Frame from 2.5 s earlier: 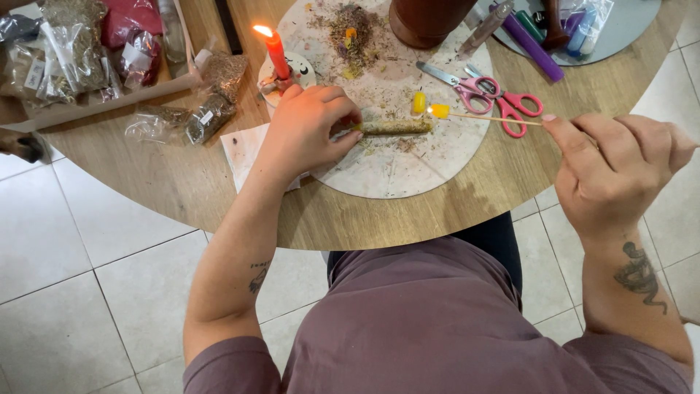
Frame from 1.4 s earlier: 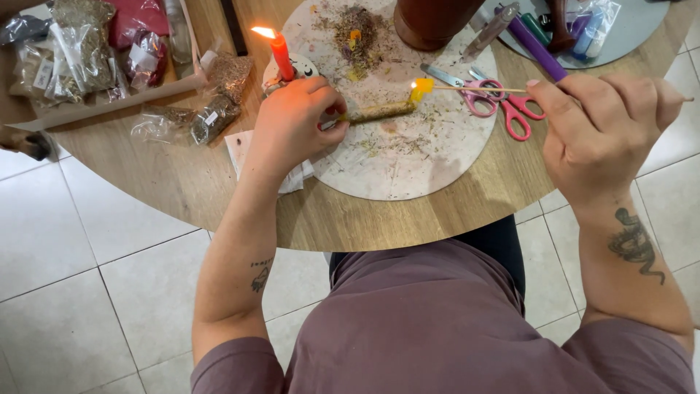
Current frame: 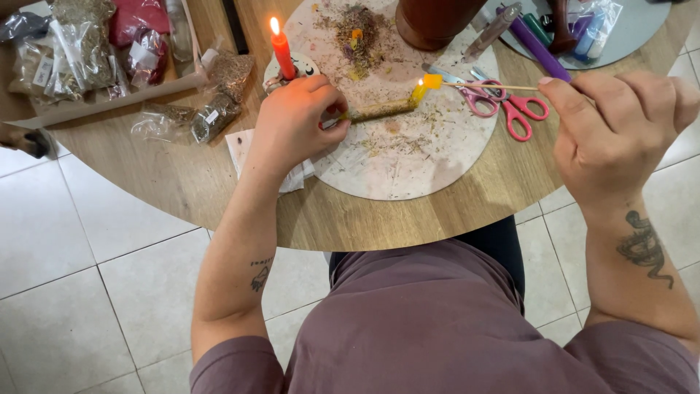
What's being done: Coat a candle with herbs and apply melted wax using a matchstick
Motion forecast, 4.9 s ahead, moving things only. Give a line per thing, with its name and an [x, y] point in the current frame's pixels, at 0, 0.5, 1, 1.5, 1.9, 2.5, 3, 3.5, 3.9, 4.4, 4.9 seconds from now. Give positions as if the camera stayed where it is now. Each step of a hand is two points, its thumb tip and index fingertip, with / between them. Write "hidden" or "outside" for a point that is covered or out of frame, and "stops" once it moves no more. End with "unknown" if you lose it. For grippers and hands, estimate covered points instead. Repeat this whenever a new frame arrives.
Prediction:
wooden stick tipped with yellow candle stub: [482, 85] [475, 85] [473, 86] [471, 86] [471, 84] [470, 84] [474, 84] [468, 84] stops
right hand: [582, 77]/[542, 79] [554, 71]/[537, 80] [556, 69]/[535, 80] [557, 70]/[532, 81] [556, 70]/[532, 77] [555, 70]/[532, 76] [572, 72]/[535, 79] [559, 69]/[528, 79] [560, 69]/[529, 75] stops

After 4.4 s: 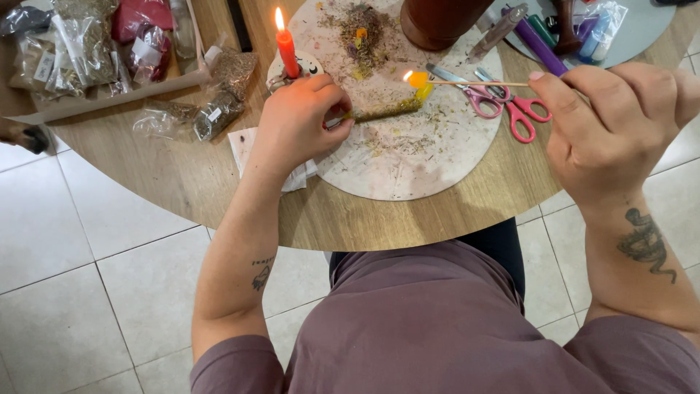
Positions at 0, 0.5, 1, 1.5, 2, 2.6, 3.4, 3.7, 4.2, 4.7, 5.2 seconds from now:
wooden stick tipped with yellow candle stub: [471, 82] [472, 81] [470, 82] [468, 82] [465, 82] [463, 82] [466, 82] [462, 80] [458, 81] stops
right hand: [567, 69]/[532, 77] [572, 68]/[534, 75] [575, 73]/[532, 77] [561, 68]/[531, 77] [568, 69]/[530, 76] [569, 67]/[529, 76] [570, 68]/[531, 75] [571, 67]/[528, 72] [565, 67]/[526, 75] [556, 61]/[524, 74] [555, 59]/[523, 72]

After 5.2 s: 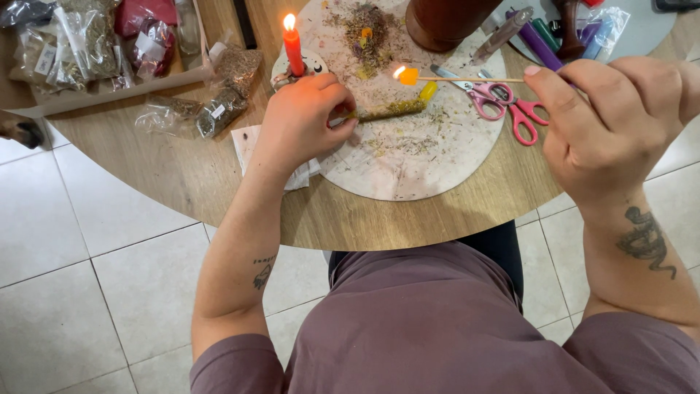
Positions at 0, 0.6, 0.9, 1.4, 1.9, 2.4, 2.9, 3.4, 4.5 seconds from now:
wooden stick tipped with yellow candle stub: [464, 79] [462, 80] [461, 80] [457, 79] [454, 79] [454, 78] [449, 79] [453, 79] [445, 78]
right hand: [563, 61]/[530, 74] [558, 63]/[527, 74] [562, 66]/[527, 74] [542, 61]/[524, 71] [539, 62]/[520, 72] [542, 60]/[521, 71] [536, 59]/[514, 72] [554, 64]/[519, 72] [519, 55]/[510, 69]

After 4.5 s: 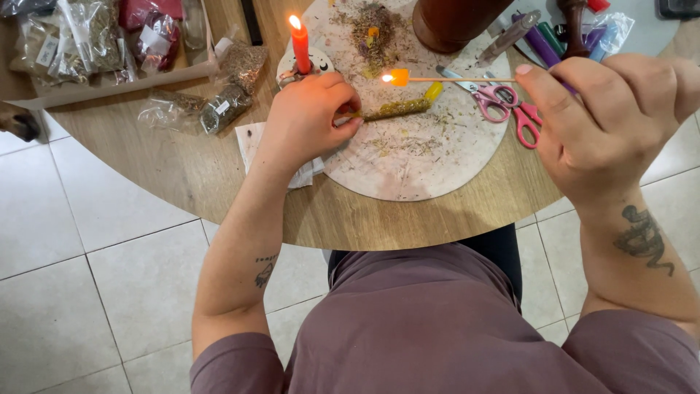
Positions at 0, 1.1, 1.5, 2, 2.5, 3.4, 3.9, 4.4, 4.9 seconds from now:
wooden stick tipped with yellow candle stub: [455, 79] [454, 79] [451, 79] [447, 79] [444, 81] stops
right hand: [531, 58]/[520, 72] [532, 60]/[520, 72] [532, 56]/[516, 72] [544, 61]/[513, 72] [544, 61]/[510, 71] [557, 68]/[505, 71] [560, 69]/[508, 73] [553, 67]/[505, 71] [555, 67]/[502, 72]

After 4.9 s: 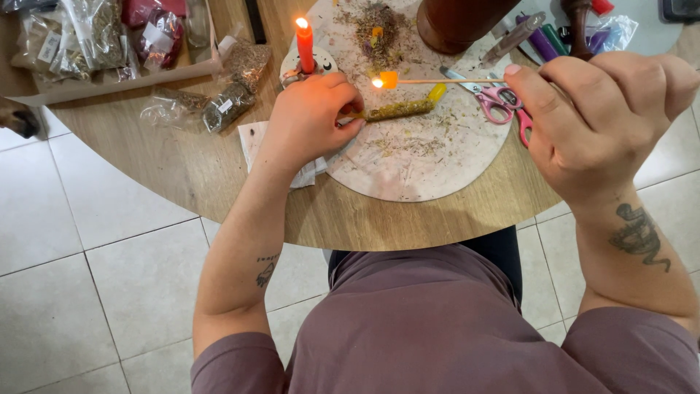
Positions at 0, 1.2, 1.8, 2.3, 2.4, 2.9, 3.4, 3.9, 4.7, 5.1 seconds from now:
right hand: [562, 68]/[508, 73] [561, 66]/[511, 73] [537, 57]/[516, 72] [563, 69]/[511, 73] [563, 70]/[508, 73] [564, 71]/[506, 75] [563, 70]/[504, 72] [572, 73]/[503, 74] [566, 74]/[506, 75] [572, 76]/[507, 74]

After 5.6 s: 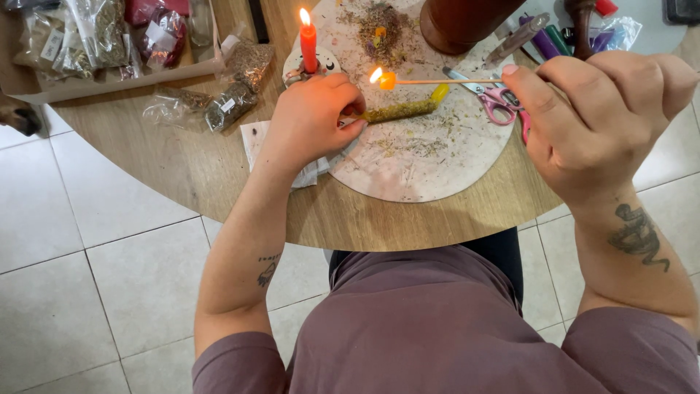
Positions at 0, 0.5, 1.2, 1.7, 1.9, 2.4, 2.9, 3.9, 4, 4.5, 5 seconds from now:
wooden stick tipped with yellow candle stub: [443, 81] [452, 83] [468, 82] [482, 81] [494, 81] [505, 81] [519, 80] [526, 78] stops
right hand: [575, 74]/[510, 72] [550, 59]/[520, 77] [550, 66]/[534, 76] [592, 73]/[548, 77] [613, 78]/[561, 76] [616, 67]/[571, 77] [622, 73]/[587, 75] [634, 73]/[595, 73] [636, 73]/[595, 74] [628, 69]/[597, 74] [634, 73]/[597, 75]

